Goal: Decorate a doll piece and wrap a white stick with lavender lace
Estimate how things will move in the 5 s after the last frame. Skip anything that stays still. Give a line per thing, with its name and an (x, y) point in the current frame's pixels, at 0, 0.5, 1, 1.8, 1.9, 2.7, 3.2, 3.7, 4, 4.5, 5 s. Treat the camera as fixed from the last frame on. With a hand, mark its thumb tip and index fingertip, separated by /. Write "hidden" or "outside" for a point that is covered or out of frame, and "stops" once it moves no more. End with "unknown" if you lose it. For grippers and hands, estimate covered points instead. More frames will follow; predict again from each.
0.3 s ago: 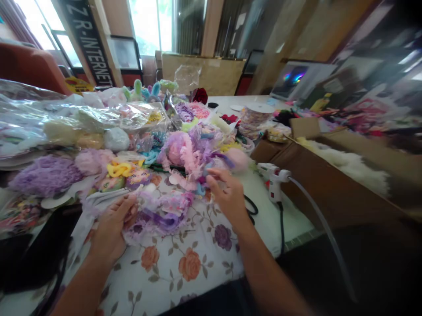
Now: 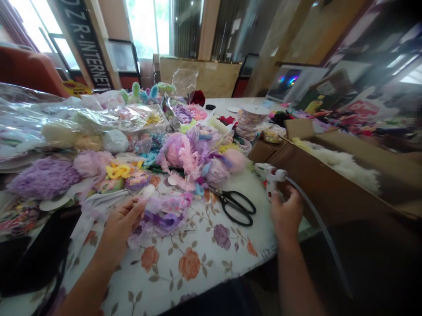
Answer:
white hot glue gun: (271, 176) (285, 178) (196, 215) (198, 215) (198, 215) (197, 216) (198, 214) (196, 215) stops
left hand: (148, 201)/(144, 208) (148, 200)/(149, 204) (142, 199)/(145, 198) (146, 206)/(150, 197) (145, 206)/(150, 197) (145, 204)/(147, 198) (146, 204)/(149, 199) (146, 202)/(149, 202) (148, 200)/(144, 212) (147, 201)/(142, 214) (147, 202)/(141, 215)
right hand: (275, 190)/(282, 185) (266, 184)/(266, 185) (182, 229)/(189, 245) stops

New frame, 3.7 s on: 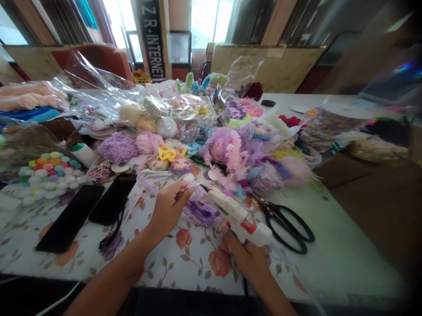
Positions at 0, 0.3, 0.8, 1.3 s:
left hand: (191, 189)/(192, 190) (194, 188)/(187, 197) stops

